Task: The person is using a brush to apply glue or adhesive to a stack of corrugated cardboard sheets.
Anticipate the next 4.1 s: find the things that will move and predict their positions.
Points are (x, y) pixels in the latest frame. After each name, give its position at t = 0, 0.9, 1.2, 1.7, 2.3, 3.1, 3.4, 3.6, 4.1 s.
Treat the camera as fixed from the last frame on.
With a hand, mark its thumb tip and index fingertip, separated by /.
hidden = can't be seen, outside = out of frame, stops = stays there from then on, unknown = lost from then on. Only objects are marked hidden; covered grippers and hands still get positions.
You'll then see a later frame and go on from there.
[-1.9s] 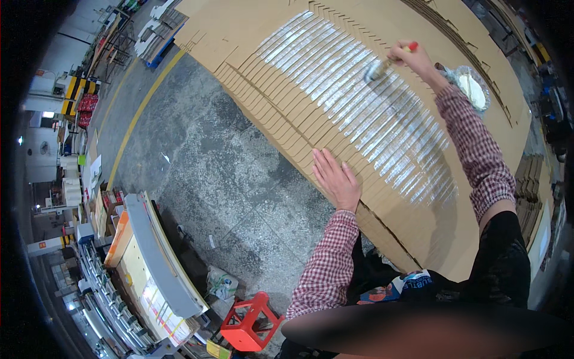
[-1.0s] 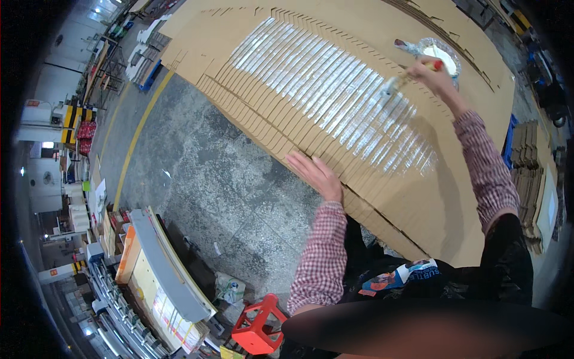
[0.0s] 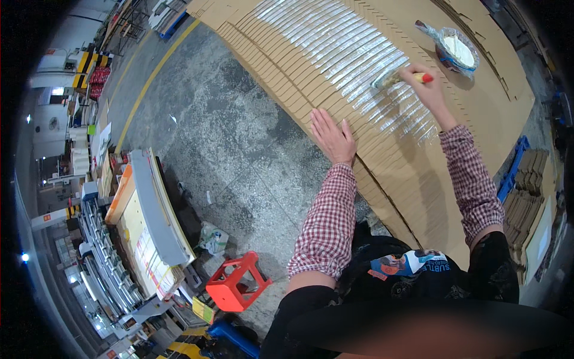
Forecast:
glue brush with red-tipped wooden handle: (398, 77) (397, 126) (405, 96) (433, 109) (361, 61) (343, 54) (335, 53) (414, 59) (481, 53)
right hand: (410, 80)/(414, 85) (403, 121)/(408, 124) (417, 99)/(421, 105) (432, 93)/(435, 99) (363, 54)/(370, 57) (340, 43)/(350, 48) (335, 44)/(343, 45) (419, 52)/(422, 56) (485, 42)/(485, 47)

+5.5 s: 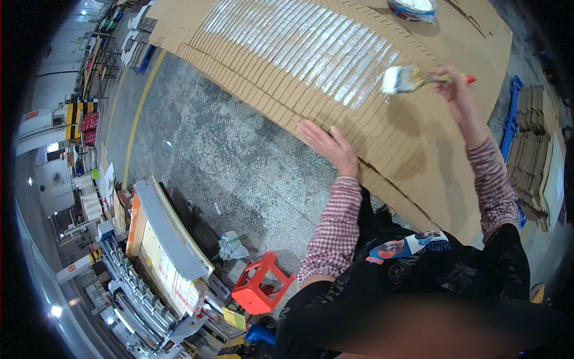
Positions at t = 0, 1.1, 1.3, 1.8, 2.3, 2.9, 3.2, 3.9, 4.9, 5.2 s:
glue brush with red-tipped wooden handle: (425, 79) (481, 175) (451, 124) (472, 163) (443, 125) (421, 121) (376, 103) (425, 144) (465, 179) (374, 90)
left hand: (331, 125)/(304, 120) (348, 129)/(322, 123) stops
right hand: (449, 68)/(439, 69) (485, 161)/(484, 160) (464, 127)/(461, 121) (469, 147)/(471, 148) (436, 106)/(445, 111) (419, 109)/(424, 111) (375, 100)/(383, 98) (424, 143)/(428, 140) (467, 175)/(469, 176) (374, 88)/(379, 88)

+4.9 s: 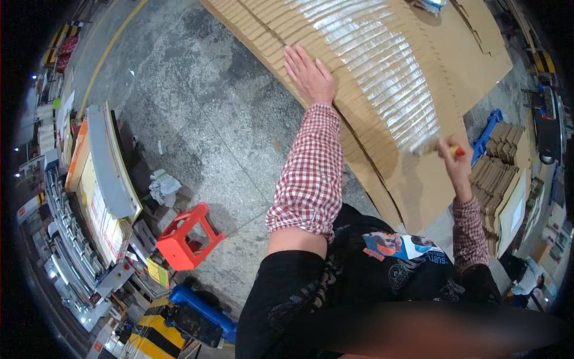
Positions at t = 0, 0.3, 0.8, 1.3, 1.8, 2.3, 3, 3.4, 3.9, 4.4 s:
glue brush with red-tipped wooden handle: (437, 146) (363, 19) outside (407, 3) (409, 4) (419, 19) (409, 12) (436, 38) (477, 97) (445, 76)
right hand: (441, 142)/(441, 145) (364, 15)/(368, 21) outside outside/(415, 3) outside/(416, 1) (426, 1)/(425, 12) (412, 1)/(410, 6) (449, 33)/(445, 36) (495, 104)/(486, 98) (452, 71)/(448, 74)

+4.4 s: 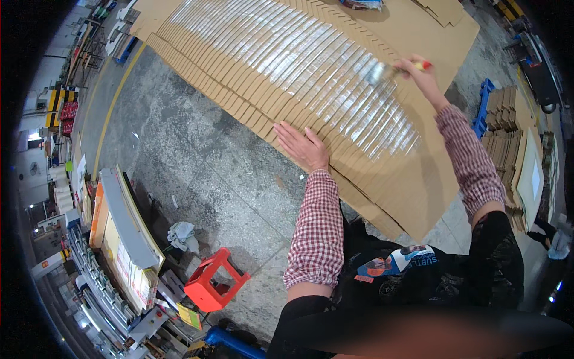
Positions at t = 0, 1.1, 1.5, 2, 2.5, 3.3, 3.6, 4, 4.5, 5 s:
glue brush with red-tipped wooden handle: (398, 69) (379, 96) (386, 117) (387, 152) (412, 180) (397, 128) (377, 109) (353, 105) (374, 93) (341, 6)
left hand: (306, 128)/(282, 122) (309, 128)/(283, 122) (310, 126)/(284, 121) (313, 124)/(284, 120) (309, 125)/(283, 120) (302, 126)/(279, 119) (304, 128)/(282, 121) (310, 130)/(287, 121) (311, 128)/(288, 120) (240, 84)/(220, 82)
right hand: (403, 60)/(402, 65) (364, 74)/(373, 78) (381, 106)/(391, 111) (387, 150)/(393, 151) (415, 179)/(417, 180) (407, 134)/(411, 137) (375, 104)/(384, 110) (343, 92)/(357, 96) (373, 88)/(378, 95) outside/(348, 3)

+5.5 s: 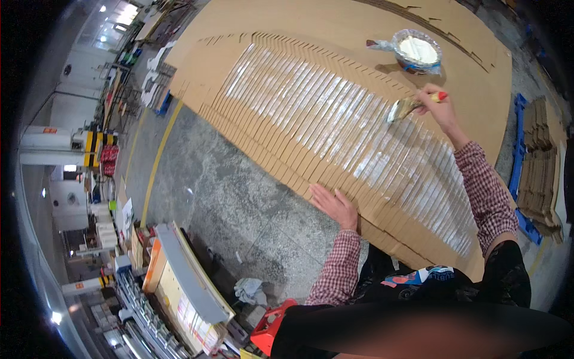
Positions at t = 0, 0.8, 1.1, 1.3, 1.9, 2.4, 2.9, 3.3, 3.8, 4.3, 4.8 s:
glue brush with red-tipped wooden handle: (415, 104) (431, 45) (441, 37) (441, 40) (502, 182) (485, 254) (492, 224) (498, 234) (498, 240) (511, 229) (490, 186)
left hand: (337, 189)/(316, 183) (340, 193)/(317, 188) (341, 194)/(319, 188) (340, 191)/(317, 185) (386, 228)/(361, 223) (435, 249)/(419, 248) stops
right hand: (421, 96)/(422, 102) (431, 30)/(438, 39) (443, 23)/(443, 29) (444, 27)/(444, 32) (521, 178)/(515, 174) (487, 257)/(487, 255) (496, 230)/(496, 227) (499, 236)/(499, 235) (496, 239)/(497, 237) (514, 220)/(513, 221) (494, 186)/(490, 184)

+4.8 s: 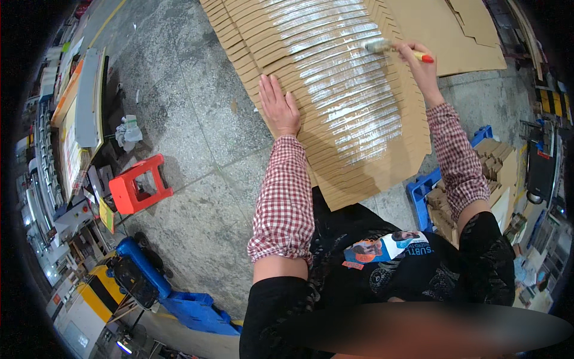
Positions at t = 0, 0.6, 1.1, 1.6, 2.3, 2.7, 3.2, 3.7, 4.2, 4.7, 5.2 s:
glue brush with red-tipped wooden handle: (398, 49) (410, 87) (415, 113) (418, 148) (349, 76) (357, 117) (360, 136) (371, 170) (373, 179) (379, 211) (390, 174)
left hand: (289, 93)/(273, 76) (289, 93)/(272, 76) (288, 91)/(272, 75) (288, 91)/(271, 75) (290, 91)/(274, 75) (293, 90)/(276, 74) (294, 127)/(267, 117) (331, 185)/(340, 189) stops
right hand: (404, 48)/(399, 49) (419, 86)/(414, 86) (423, 115)/(418, 115) (422, 143)/(420, 146) (358, 90)/(363, 95) (364, 123)/(365, 123) (368, 146)/(368, 143) (376, 177)/(377, 177) (383, 187)/(384, 186) (384, 219)/(384, 217) (396, 177)/(398, 177)

